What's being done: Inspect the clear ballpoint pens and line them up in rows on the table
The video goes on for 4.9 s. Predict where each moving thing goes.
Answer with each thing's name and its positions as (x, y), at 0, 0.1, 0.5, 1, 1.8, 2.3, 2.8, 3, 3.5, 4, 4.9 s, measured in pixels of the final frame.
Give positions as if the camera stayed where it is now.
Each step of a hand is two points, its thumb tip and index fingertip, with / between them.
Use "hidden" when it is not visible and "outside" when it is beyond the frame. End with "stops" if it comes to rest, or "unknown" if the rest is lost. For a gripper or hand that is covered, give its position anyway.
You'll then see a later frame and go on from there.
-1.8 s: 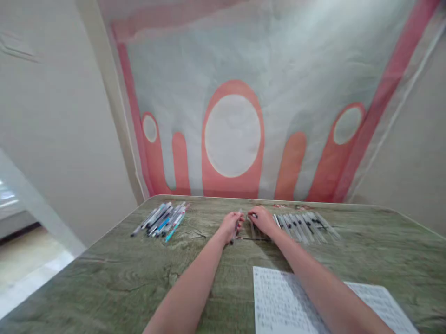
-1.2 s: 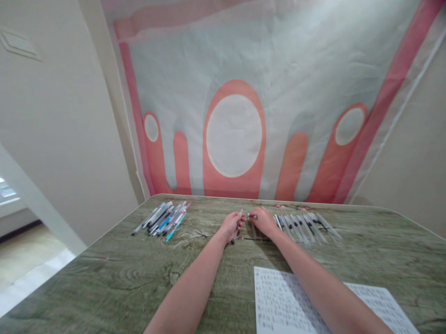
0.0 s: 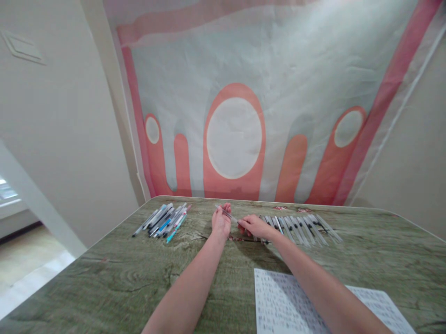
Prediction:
clear ballpoint pen: (227, 214) (227, 212) (233, 210) (234, 210) (234, 211) (233, 211) (232, 211) (229, 210) (222, 215) (238, 220) (251, 226)
thin black pen refill: hidden hidden hidden hidden hidden hidden hidden (240, 219) (251, 220) (248, 226) (254, 228)
left hand: (221, 207)/(223, 207) (223, 206)/(224, 205) (229, 207)/(229, 206) (229, 207)/(228, 209) (229, 208)/(227, 209) (228, 208)/(227, 209) (228, 208)/(226, 209) (226, 207)/(224, 208) (220, 206)/(221, 211) (240, 221)/(238, 218) (249, 233)/(247, 219)
right hand: (239, 221)/(241, 231) (241, 219)/(242, 228) (245, 219)/(248, 221) (245, 216)/(248, 222) (245, 216)/(246, 223) (245, 217)/(245, 223) (246, 220)/(245, 221) (249, 224)/(250, 227) (266, 226)/(268, 231) (258, 238)/(261, 243) (252, 219)/(252, 218)

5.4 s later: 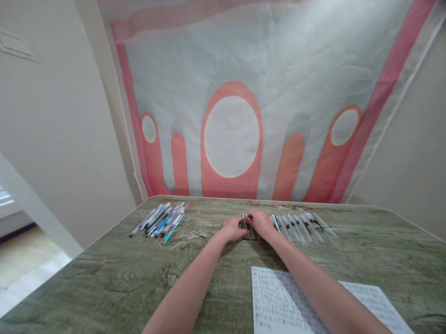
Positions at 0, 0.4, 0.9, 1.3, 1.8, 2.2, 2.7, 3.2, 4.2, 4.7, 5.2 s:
turquoise pen: (172, 230) (172, 230) (172, 230) (182, 225) (194, 218) (245, 212) (245, 213) stops
right hand: (248, 220)/(249, 219) (250, 213)/(251, 216) (250, 214)/(250, 217) (249, 214)/(250, 217) (249, 215)/(249, 218) (250, 204)/(248, 210) (254, 203)/(253, 211) (255, 202)/(249, 204) (254, 204)/(253, 208) stops

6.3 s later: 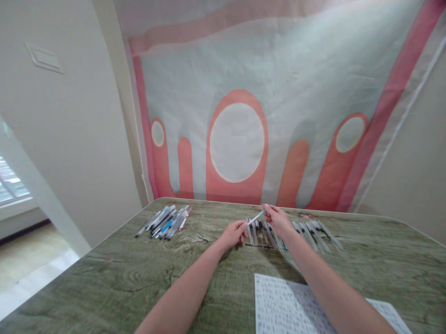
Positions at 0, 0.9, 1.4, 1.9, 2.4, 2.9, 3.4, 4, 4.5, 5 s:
turquoise pen: (256, 217) (229, 235) (228, 235) (228, 235) (228, 234) (232, 230) (232, 230) (246, 226) (245, 230) (245, 235)
white pen refill: hidden (236, 216) (236, 213) (236, 211) (245, 213) (241, 233) (236, 236) (240, 233) stops
handwritten paper sheet: (322, 310) (322, 310) (322, 310) (322, 310) (322, 310) (322, 310) (311, 305) (306, 310) stops
left hand: (248, 225)/(251, 229) (235, 220)/(237, 225) (234, 217)/(237, 222) (235, 217)/(239, 219) (232, 217)/(236, 220) (235, 222)/(231, 215) (236, 218)/(233, 218) (237, 224)/(234, 216) (243, 226)/(236, 216) (242, 229)/(236, 216)
right hand: (265, 206)/(263, 207) (247, 213)/(251, 212) (240, 211)/(244, 215) (237, 211)/(236, 212) (245, 202)/(245, 204) (239, 219)/(242, 214) (237, 227)/(236, 227) (250, 232)/(249, 229) (247, 242)/(245, 239) (247, 238)/(248, 235)

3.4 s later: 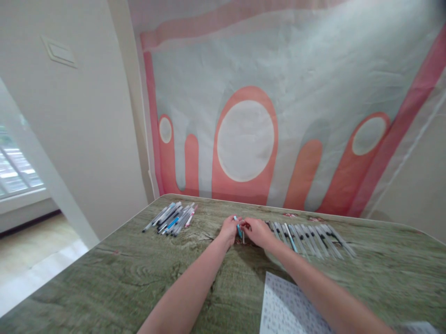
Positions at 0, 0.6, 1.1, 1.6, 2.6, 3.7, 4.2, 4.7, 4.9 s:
turquoise pen: (239, 229) (253, 226) (253, 230) (252, 235) stops
pink and white pen: (190, 217) (190, 217) (190, 217) (190, 217) (192, 211) (255, 218) stops
left hand: (243, 218)/(240, 217) (244, 223)/(241, 216) (250, 226)/(242, 216) (249, 229)/(243, 215) (197, 215)/(197, 214) (255, 222)/(255, 221) (254, 223)/(251, 226) (255, 221)/(257, 231) (255, 220)/(258, 230)
right hand: (244, 227)/(243, 227) (257, 232)/(257, 230) (254, 242)/(252, 239) (255, 238)/(255, 235) (249, 242)/(250, 241) (264, 206)/(263, 214) (264, 206)/(258, 217) stops

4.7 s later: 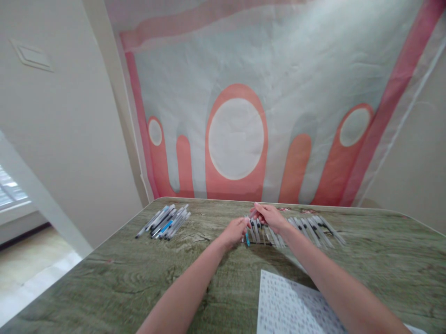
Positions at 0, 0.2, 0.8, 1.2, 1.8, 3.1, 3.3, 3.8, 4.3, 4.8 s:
pink and white pen: (250, 216) (250, 217) (249, 218) (249, 217) (245, 222) (239, 230) (237, 232) (226, 232) stops
dark pen refill: hidden hidden hidden hidden hidden (249, 217) (248, 219) (233, 212) (232, 211) (234, 215)
left hand: (248, 219)/(251, 228) (247, 218)/(251, 228) (248, 220)/(251, 228) (248, 220)/(251, 229) (247, 222)/(250, 229) (244, 222)/(248, 224) (245, 224)/(248, 225) (233, 217)/(232, 221) (232, 216)/(231, 219) (233, 214)/(235, 219)
right hand: (257, 204)/(251, 212) (257, 203)/(251, 212) (255, 207)/(254, 214) (255, 207)/(254, 213) (253, 210)/(254, 216) (257, 209)/(254, 205) (258, 207)/(255, 203) (245, 213)/(245, 210) (239, 215)/(241, 218) (235, 207)/(235, 211)

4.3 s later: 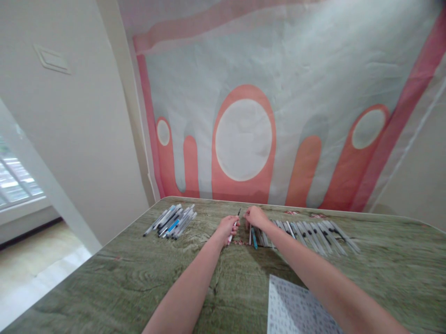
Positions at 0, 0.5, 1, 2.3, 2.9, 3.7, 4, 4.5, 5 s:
pink and white pen: (232, 233) (233, 234) (233, 231) (244, 232) (246, 236) stops
clear pen with grey grip: hidden hidden hidden hidden (190, 216) (206, 226) (229, 213) (246, 220) (229, 232)
dark pen refill: (239, 212) (241, 216) (246, 223) (248, 228) (248, 228) (248, 228) (248, 228) hidden hidden
left hand: (239, 217)/(238, 220) (240, 216)/(242, 221) (239, 221)/(237, 214) (244, 227)/(244, 222) (207, 216)/(207, 214) (214, 218)/(211, 218) (230, 213)/(230, 215) (250, 218)/(251, 224) (235, 217)/(237, 223)
right hand: (246, 217)/(248, 220) (243, 208)/(242, 212) (245, 213)/(247, 210) (261, 210)/(258, 212) (262, 211)/(260, 212) (260, 213)/(258, 215) (257, 214)/(255, 216) (253, 212)/(249, 218) (244, 214)/(242, 213)

